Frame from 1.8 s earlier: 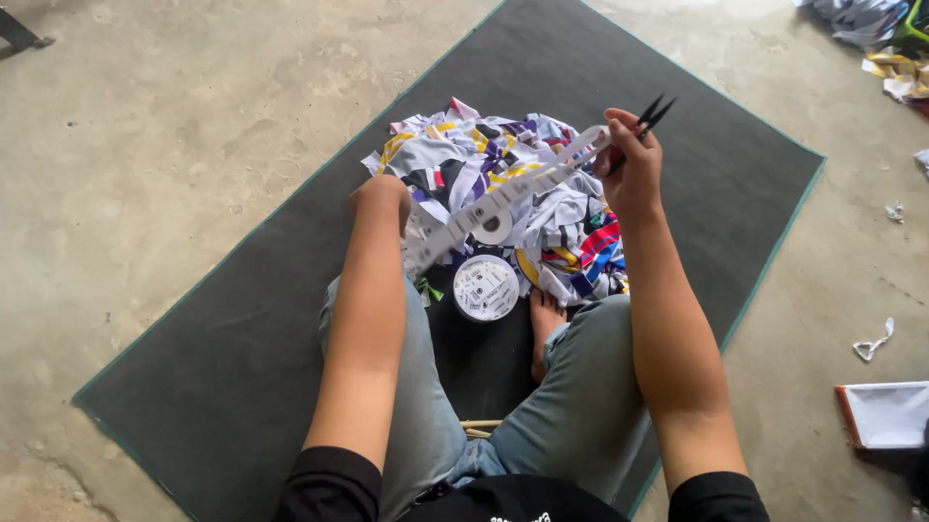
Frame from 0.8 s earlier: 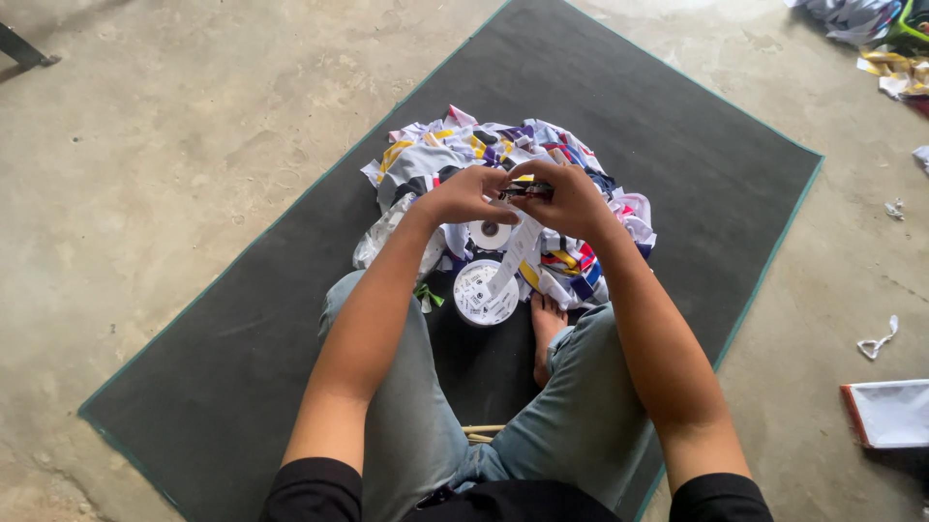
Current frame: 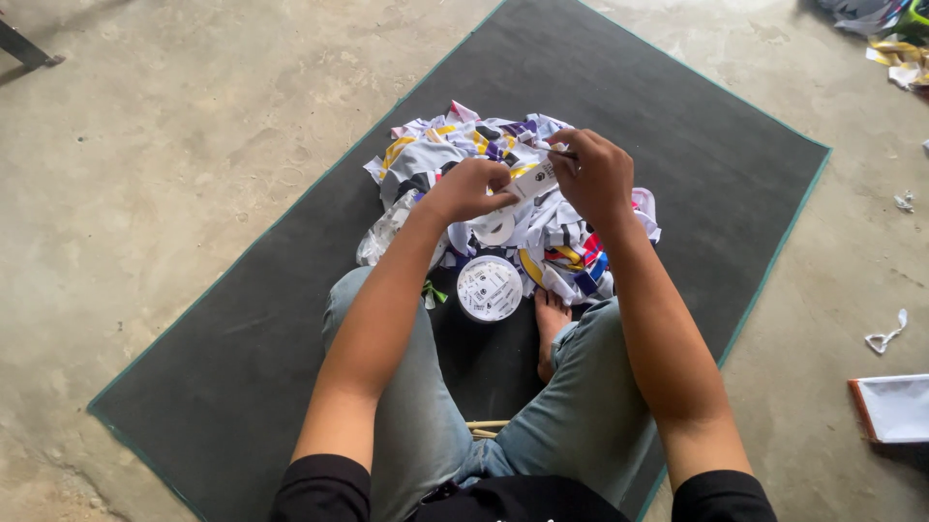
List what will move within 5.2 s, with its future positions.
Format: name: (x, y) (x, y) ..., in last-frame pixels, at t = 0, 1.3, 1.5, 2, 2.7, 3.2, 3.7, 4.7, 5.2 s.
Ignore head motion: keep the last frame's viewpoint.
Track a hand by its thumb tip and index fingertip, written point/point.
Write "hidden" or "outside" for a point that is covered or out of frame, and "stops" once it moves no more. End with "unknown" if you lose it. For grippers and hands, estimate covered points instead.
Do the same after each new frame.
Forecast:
black thread snips: (568, 155) (493, 211) (489, 210) (516, 215) (596, 158) (520, 216) (527, 203) (523, 162) (536, 152)
white printed label ribbon: (531, 181) (474, 161) (465, 158) (446, 174) (505, 201) (494, 253) (493, 248) (487, 208) (488, 211)
left hand: (515, 199)/(504, 192) (472, 111)/(472, 102) (455, 109)/(450, 93) (381, 115)/(338, 103) (409, 222)/(394, 205) (514, 242)/(516, 216) (519, 235)/(511, 228) (506, 179)/(506, 162) (511, 192)/(488, 149)
right hand: (555, 154)/(551, 139) (483, 232)/(489, 231) (482, 241)/(466, 239) (511, 242)/(505, 233) (580, 186)/(587, 184) (525, 239)/(534, 237) (517, 227)/(532, 222) (496, 186)/(500, 173) (510, 170)/(511, 159)

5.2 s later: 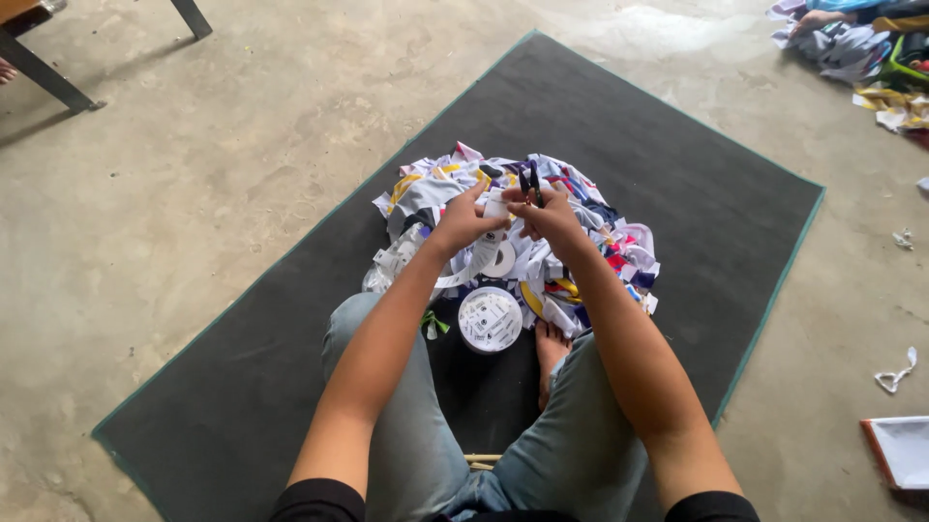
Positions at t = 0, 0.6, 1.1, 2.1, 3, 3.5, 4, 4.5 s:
black thread snips: (531, 188) (573, 170) (520, 196) (523, 236) (601, 174) (664, 180) (706, 196) (723, 203)
white printed label ribbon: (486, 244) (534, 208) (497, 240) (479, 221) (536, 236) (579, 235) (595, 243) (594, 251)
left hand: (508, 225)/(487, 186) (532, 232)/(523, 241) (509, 190)/(513, 190) (459, 158)/(467, 155) (536, 215)/(536, 228) (541, 266)/(541, 278) (537, 275)/(537, 286) (529, 280)/(526, 290)
right hand: (506, 205)/(508, 195) (548, 178)/(555, 168) (494, 212)/(512, 174) (509, 273)/(511, 276) (567, 185)/(577, 189) (627, 182)/(635, 189) (670, 193)/(679, 200) (684, 199)/(693, 205)

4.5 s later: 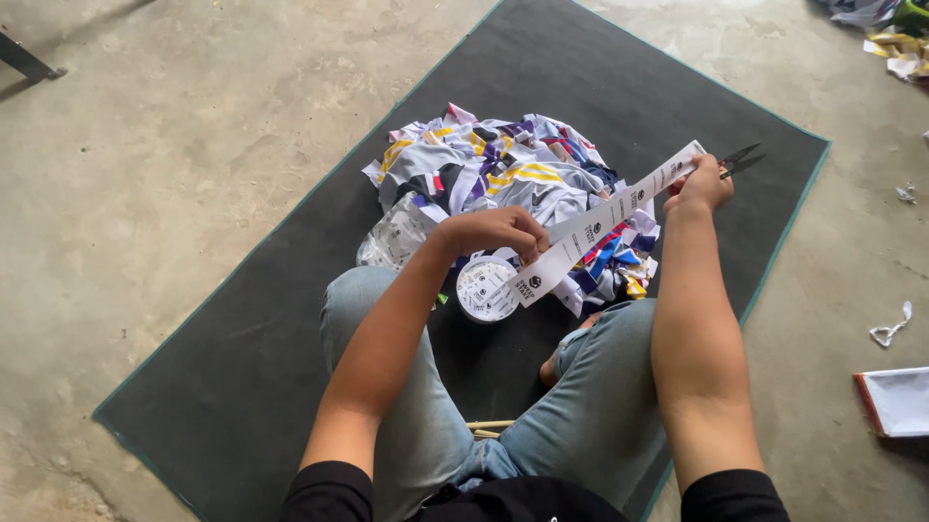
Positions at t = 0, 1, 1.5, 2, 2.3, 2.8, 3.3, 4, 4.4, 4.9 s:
black thread snips: (737, 162) (565, 168) (534, 189) (572, 188) (640, 150) (684, 136) (543, 133) (549, 136) (561, 140) (537, 157)
white printed label ribbon: (602, 219) (523, 219) (511, 200) (468, 161) (464, 148) (523, 164) (496, 170) (511, 160) (485, 125) (487, 168)
left hand: (538, 254)/(535, 265) (535, 170)/(535, 187) (516, 140)/(532, 157) (364, 92)/(387, 87) (312, 106)/(333, 96) (431, 149)/(414, 179) (493, 127)/(510, 155) (515, 132)/(522, 151) (454, 110)/(459, 108) (480, 128)/(461, 104)
right hand: (695, 160)/(705, 166) (530, 186)/(532, 183) (496, 211)/(501, 216) (536, 207)/(539, 219) (596, 164)/(598, 175) (647, 123)/(645, 141) (503, 137)/(514, 149) (517, 137)/(520, 145) (522, 148)/(521, 148) (504, 178)/(508, 174)

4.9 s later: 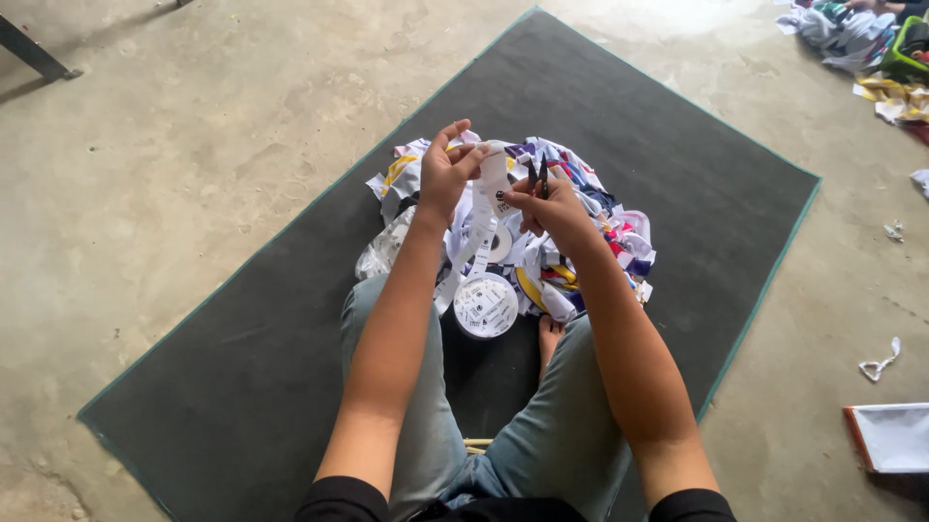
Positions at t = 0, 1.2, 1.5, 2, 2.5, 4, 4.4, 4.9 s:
black thread snips: (539, 178) (575, 179) (563, 169) (584, 181) (571, 187) hidden hidden hidden
white printed label ribbon: (489, 186) (517, 214) (513, 210) (518, 217) (515, 209) (528, 213) stops
left hand: (485, 147)/(467, 124) (529, 216)/(535, 168) (522, 200)/(528, 162) (522, 206)/(529, 167) (522, 204)/(525, 158) (535, 229)/(543, 171) stops
right hand: (505, 196)/(510, 193) (536, 189)/(538, 188) (575, 160)/(541, 179) (601, 152)/(567, 182) (573, 166)/(562, 192) (560, 169)/(561, 214) stops

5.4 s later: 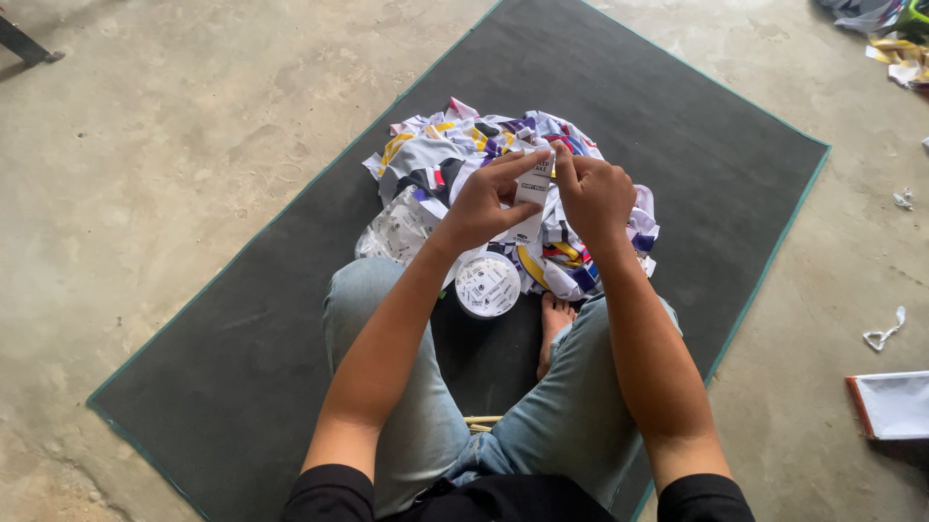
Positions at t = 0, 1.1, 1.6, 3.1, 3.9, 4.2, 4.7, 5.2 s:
left hand: (540, 210)/(547, 148) (539, 211)/(546, 150) (540, 212)/(545, 150) (541, 214)/(547, 154) (535, 194)/(534, 132) (541, 196)/(544, 140) (551, 211)/(561, 173) (541, 203)/(548, 175)
right hand: (562, 146)/(561, 190) (563, 148)/(559, 185) (565, 148)/(565, 178) (574, 164)/(568, 176) (574, 168)/(550, 163) (557, 173)/(540, 179) (564, 203)/(549, 204) (545, 210)/(538, 200)

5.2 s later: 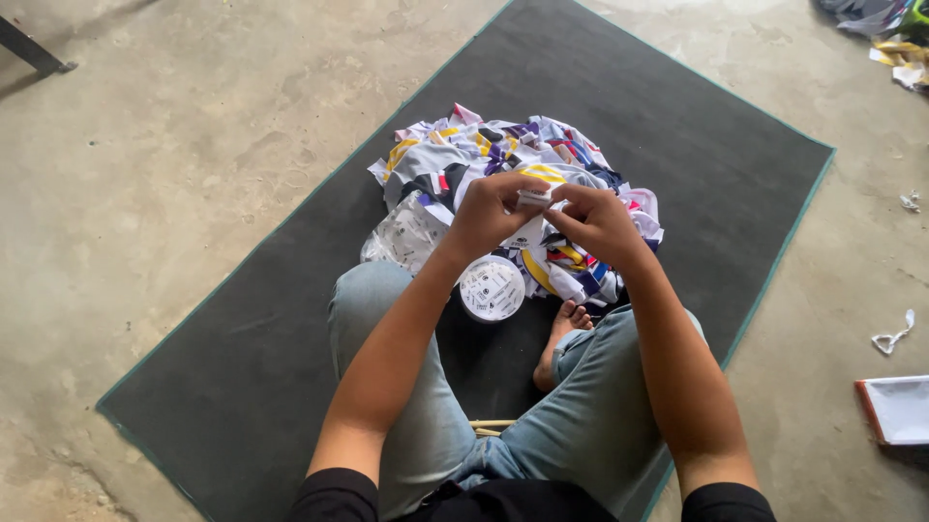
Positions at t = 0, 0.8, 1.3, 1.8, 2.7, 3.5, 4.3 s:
white printed label ribbon: (533, 203) (512, 195) (507, 210) (538, 209) (541, 199) stops
left hand: (546, 208)/(553, 180) (524, 193)/(528, 177) (517, 195)/(520, 187) (540, 212)/(537, 208) (535, 219)/(534, 199) (540, 222)/(542, 207) (540, 226)/(543, 210)
right hand: (550, 214)/(543, 204) (527, 196)/(532, 173) (519, 183)/(518, 181) (563, 175)/(564, 172) (564, 174)/(564, 180) (577, 170)/(569, 175) (574, 170)/(568, 179)

